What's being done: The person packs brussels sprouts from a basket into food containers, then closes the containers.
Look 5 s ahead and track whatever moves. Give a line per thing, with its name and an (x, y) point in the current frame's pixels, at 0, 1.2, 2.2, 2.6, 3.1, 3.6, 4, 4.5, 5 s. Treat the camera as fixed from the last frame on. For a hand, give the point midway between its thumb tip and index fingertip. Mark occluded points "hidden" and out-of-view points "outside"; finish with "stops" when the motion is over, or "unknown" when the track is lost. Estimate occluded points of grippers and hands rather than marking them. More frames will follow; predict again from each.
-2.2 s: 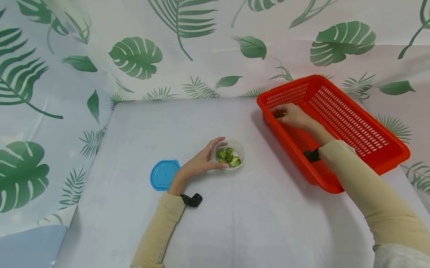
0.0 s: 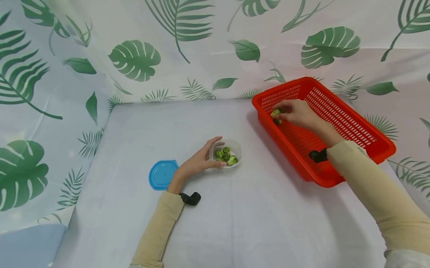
light green brussels sprout: (275, 114) (271, 113) (251, 122) (243, 131) (236, 141) (234, 145) (233, 149) stops
right hand: (281, 113) (277, 112) (259, 122) (251, 133) (243, 141) (241, 146) (239, 150) stops

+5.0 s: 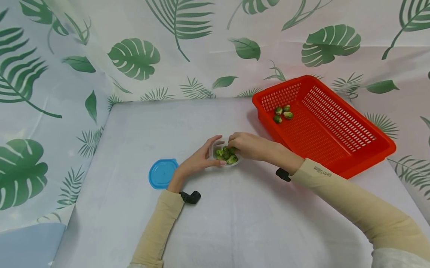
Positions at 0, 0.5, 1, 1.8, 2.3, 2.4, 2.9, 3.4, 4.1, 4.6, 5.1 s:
right hand: (238, 152) (239, 153) (237, 153) (239, 148) (246, 135) (249, 131) (263, 115) (274, 106) (283, 113) stops

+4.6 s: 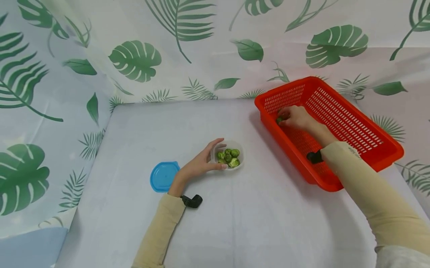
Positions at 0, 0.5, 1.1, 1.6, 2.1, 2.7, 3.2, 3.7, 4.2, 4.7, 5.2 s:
dark green brussels sprout: (280, 120) (280, 119) (281, 110) (274, 106) (266, 111) (257, 117) (246, 130) (240, 133) (235, 144) (231, 152) (227, 159)
right hand: (285, 120) (286, 118) (287, 108) (281, 103) (272, 108) (264, 116) (252, 130) (247, 133) (244, 144) (240, 152) (235, 159)

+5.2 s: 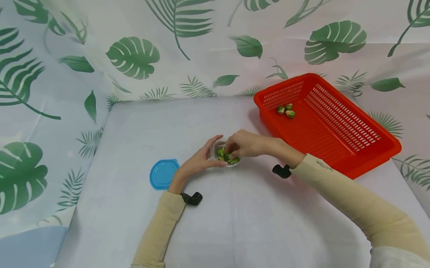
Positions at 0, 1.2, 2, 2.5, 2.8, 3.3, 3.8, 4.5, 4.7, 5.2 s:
right hand: (235, 156) (237, 163) (235, 163) (236, 162) (236, 157) (243, 145) (255, 130) (271, 109) (275, 107) (287, 106)

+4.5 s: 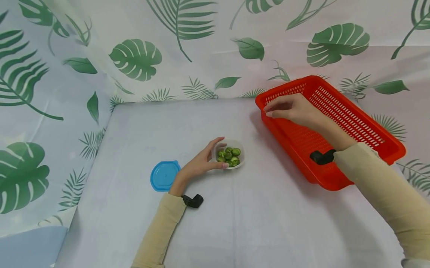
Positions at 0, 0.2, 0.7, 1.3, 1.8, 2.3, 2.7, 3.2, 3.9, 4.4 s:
right hand: (272, 111) (277, 110) (289, 108) (300, 111) (298, 115) (299, 114) (299, 113) (297, 112) (293, 111) (290, 110)

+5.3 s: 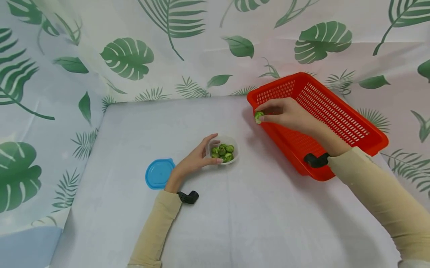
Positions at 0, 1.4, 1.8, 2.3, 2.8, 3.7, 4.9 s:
pale green brussels sprout: (259, 117) (223, 141) (217, 147) stops
right hand: (265, 115) (231, 141) (225, 146) (222, 147) (223, 148) (224, 147) (244, 120)

